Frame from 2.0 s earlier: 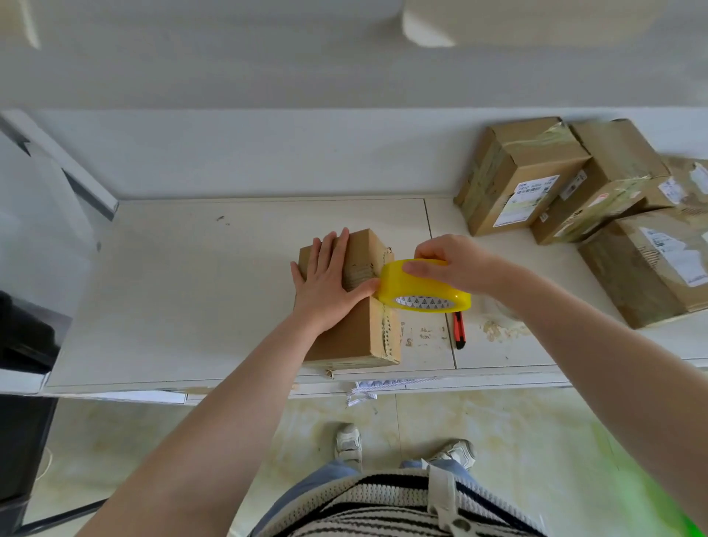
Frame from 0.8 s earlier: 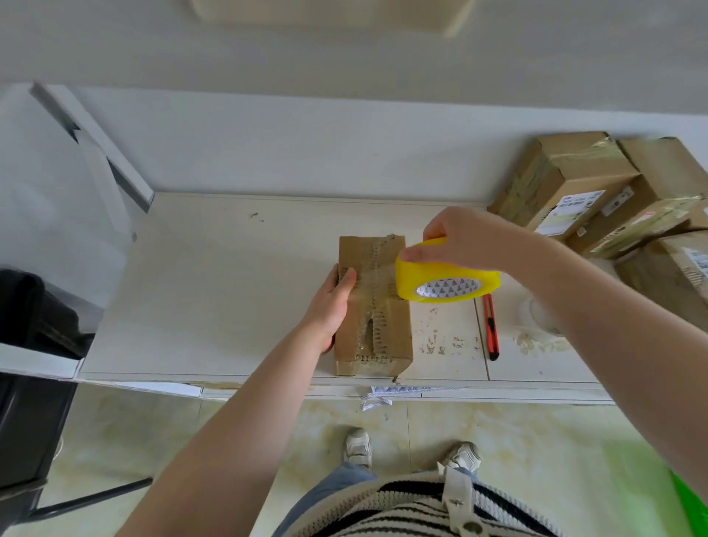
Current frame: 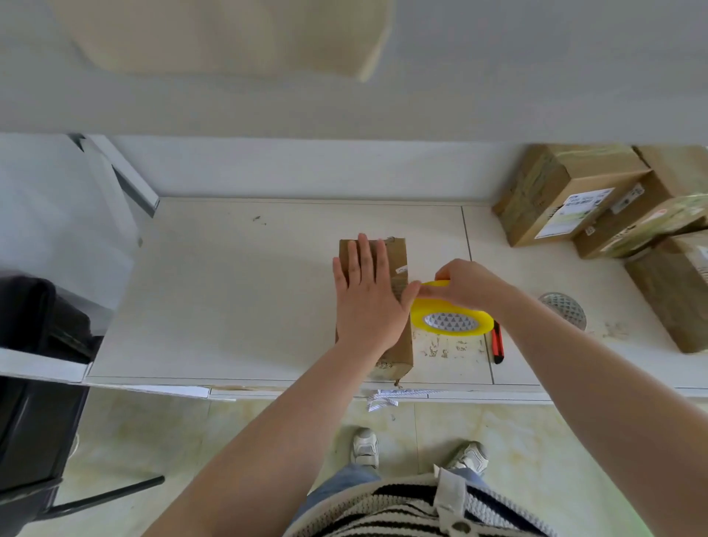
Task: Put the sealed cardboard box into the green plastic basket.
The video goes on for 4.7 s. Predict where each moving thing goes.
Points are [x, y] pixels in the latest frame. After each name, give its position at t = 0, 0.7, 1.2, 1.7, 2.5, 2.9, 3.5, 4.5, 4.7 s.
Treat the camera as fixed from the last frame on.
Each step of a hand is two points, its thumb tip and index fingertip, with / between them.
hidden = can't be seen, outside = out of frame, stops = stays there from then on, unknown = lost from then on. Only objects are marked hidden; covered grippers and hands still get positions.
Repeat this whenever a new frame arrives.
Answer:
small cardboard box with torn white labels: [374, 308] [365, 307] [390, 309] [370, 313] [373, 315] [373, 314] [365, 314] [380, 307] [370, 313]
yellow tape roll: [450, 311] [460, 307] [446, 283] [452, 289] [461, 314] [457, 316] [473, 319] [438, 271] [465, 283]
left hand: [415, 278]/[377, 237] [409, 288]/[377, 237] [382, 284]/[361, 249] [336, 295]/[339, 273] [352, 285]/[339, 276] [409, 282]/[357, 243] [423, 303]/[364, 245] [366, 273]/[365, 261] [348, 278]/[334, 268]
right hand: [406, 289]/[446, 300] [439, 279]/[457, 294] [430, 253]/[450, 277] [407, 268]/[439, 273] [416, 298]/[439, 288] [413, 297]/[439, 288] [443, 299]/[465, 303] [400, 239]/[442, 255] [407, 265]/[453, 258]

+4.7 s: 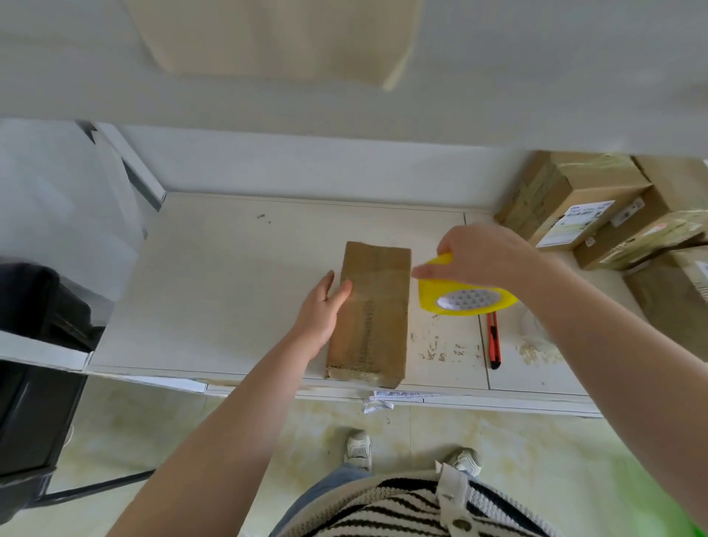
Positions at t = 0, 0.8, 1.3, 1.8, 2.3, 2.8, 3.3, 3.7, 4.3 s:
small cardboard box with torn white labels: [371, 313] [380, 315] [401, 318] [387, 328] [382, 330] [383, 328] [383, 323] [382, 322] [383, 309]
yellow tape roll: [466, 288] [454, 315] [468, 285] [412, 288] [446, 291] [462, 312] [456, 315] [455, 313] [458, 309]
left hand: [351, 279]/[337, 268] [425, 291]/[352, 241] [396, 281]/[344, 256] [341, 292]/[344, 293] [333, 296]/[343, 312] [335, 296]/[344, 312] [367, 281]/[354, 245] [397, 287]/[382, 251] [423, 280]/[401, 242]
right hand: [410, 267]/[455, 263] [418, 289]/[448, 302] [445, 248]/[471, 270] [374, 271]/[415, 277] [391, 284]/[428, 264] [408, 299]/[447, 290] [406, 299]/[441, 293] [408, 297]/[441, 290] [433, 288]/[454, 297]

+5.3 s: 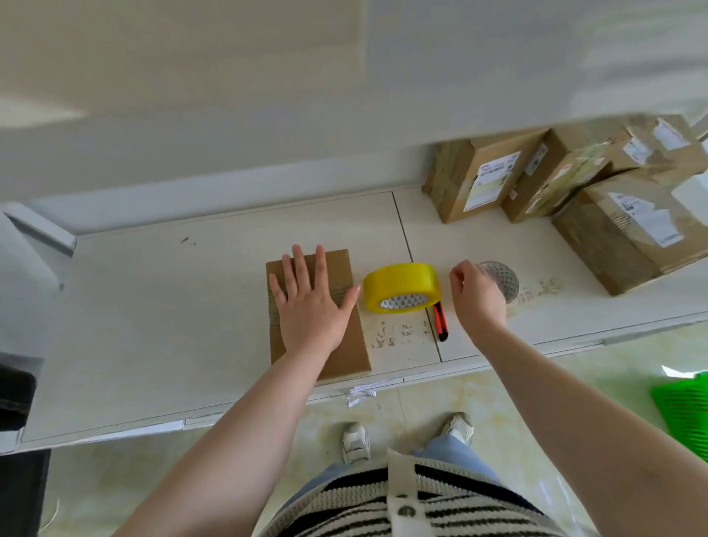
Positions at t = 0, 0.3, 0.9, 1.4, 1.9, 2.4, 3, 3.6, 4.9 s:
yellow tape roll: [402, 288] [402, 288] [402, 288] [402, 288] [402, 288] [402, 288] [415, 291] [419, 293] [399, 284]
red utility knife: [439, 318] [442, 307] [454, 242] [387, 306] [388, 304] [452, 297] [457, 319] [457, 319] hidden
left hand: [356, 283]/[316, 246] [355, 284]/[316, 245] [351, 282]/[314, 246] [345, 280]/[313, 246] [344, 281]/[313, 247] [346, 281]/[314, 246] [345, 281]/[314, 248] [381, 284]/[373, 250] [409, 290]/[412, 270]
right hand: [460, 273]/[457, 279] [445, 303]/[448, 296] [455, 256]/[454, 246] [375, 284]/[395, 306] [376, 281]/[394, 299] [455, 282]/[453, 291] [400, 285]/[371, 269] [411, 290]/[388, 273] [412, 242]/[399, 231]

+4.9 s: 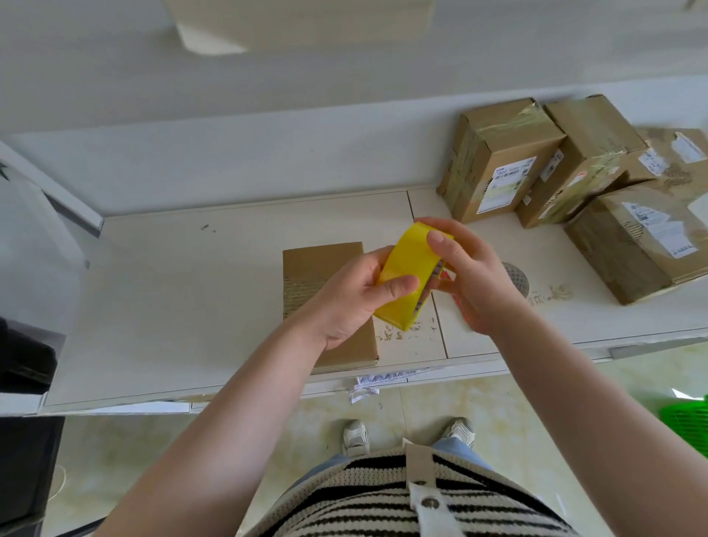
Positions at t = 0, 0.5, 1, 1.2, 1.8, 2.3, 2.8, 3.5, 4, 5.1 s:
yellow tape roll: [412, 275] [409, 266] [411, 259] [407, 264] [402, 263] [406, 260] [406, 263] [406, 261] [406, 261] [408, 268]
left hand: [423, 276]/[426, 259] [393, 276]/[405, 243] [397, 275]/[407, 244] [398, 274]/[404, 240] [394, 273]/[402, 236] [382, 260]/[401, 242] [381, 259]/[405, 240] [384, 254]/[396, 246] [371, 266]/[397, 246] [385, 259]/[395, 236]
right hand: [429, 231]/[415, 223] [434, 225]/[429, 229] [422, 242]/[434, 219] [430, 238]/[430, 230] [425, 234]/[428, 230] [424, 238]/[429, 223] [430, 241]/[430, 225] [420, 245]/[429, 221] [419, 246]/[429, 222] [430, 227]/[419, 226]

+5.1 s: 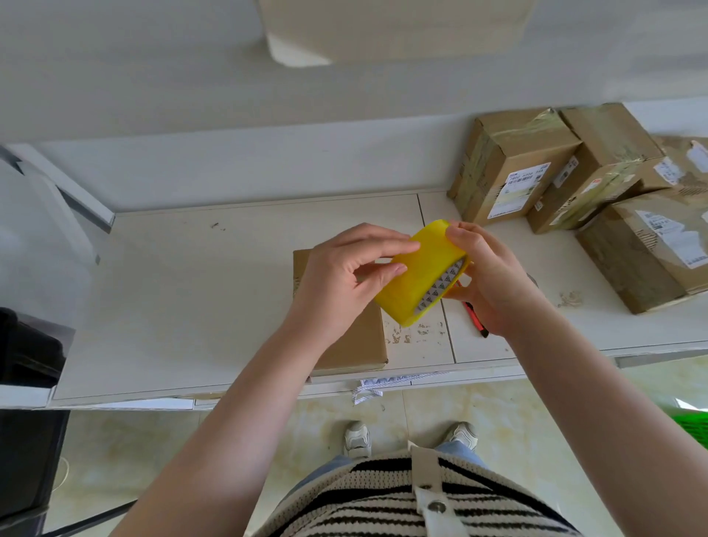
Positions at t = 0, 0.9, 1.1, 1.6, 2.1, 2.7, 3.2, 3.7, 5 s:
yellow tape roll: [423, 272] [425, 298] [415, 283] [413, 259] [418, 265] [419, 295] [427, 292] [436, 291] [432, 302]
left hand: [400, 263]/[411, 241] [399, 265]/[394, 272] [379, 239]/[375, 245] [389, 219]/[385, 229] [401, 232]/[396, 235] [413, 232]/[403, 232] [426, 255]/[412, 239] [422, 239]/[413, 265] [422, 277]/[420, 247]
right hand: [446, 232]/[433, 230] [433, 235]/[426, 262] [426, 245]/[437, 241] [390, 286]/[404, 294] [396, 277]/[419, 291] [428, 261]/[423, 251] [433, 265]/[429, 269] [441, 268]/[439, 263] [451, 279]/[449, 272]

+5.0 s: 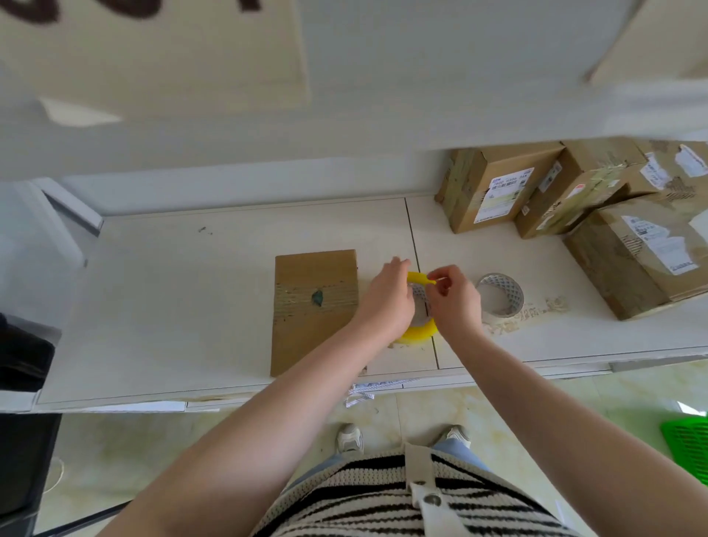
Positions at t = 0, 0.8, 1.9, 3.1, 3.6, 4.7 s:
small cardboard box with torn white labels: [316, 311] [315, 311] [305, 288] outside outside outside
left hand: [402, 283]/[401, 253] [341, 283]/[309, 249] [284, 273]/[302, 268] outside outside outside
right hand: [432, 285]/[430, 279] [348, 302]/[354, 288] [332, 255]/[344, 234] outside outside outside

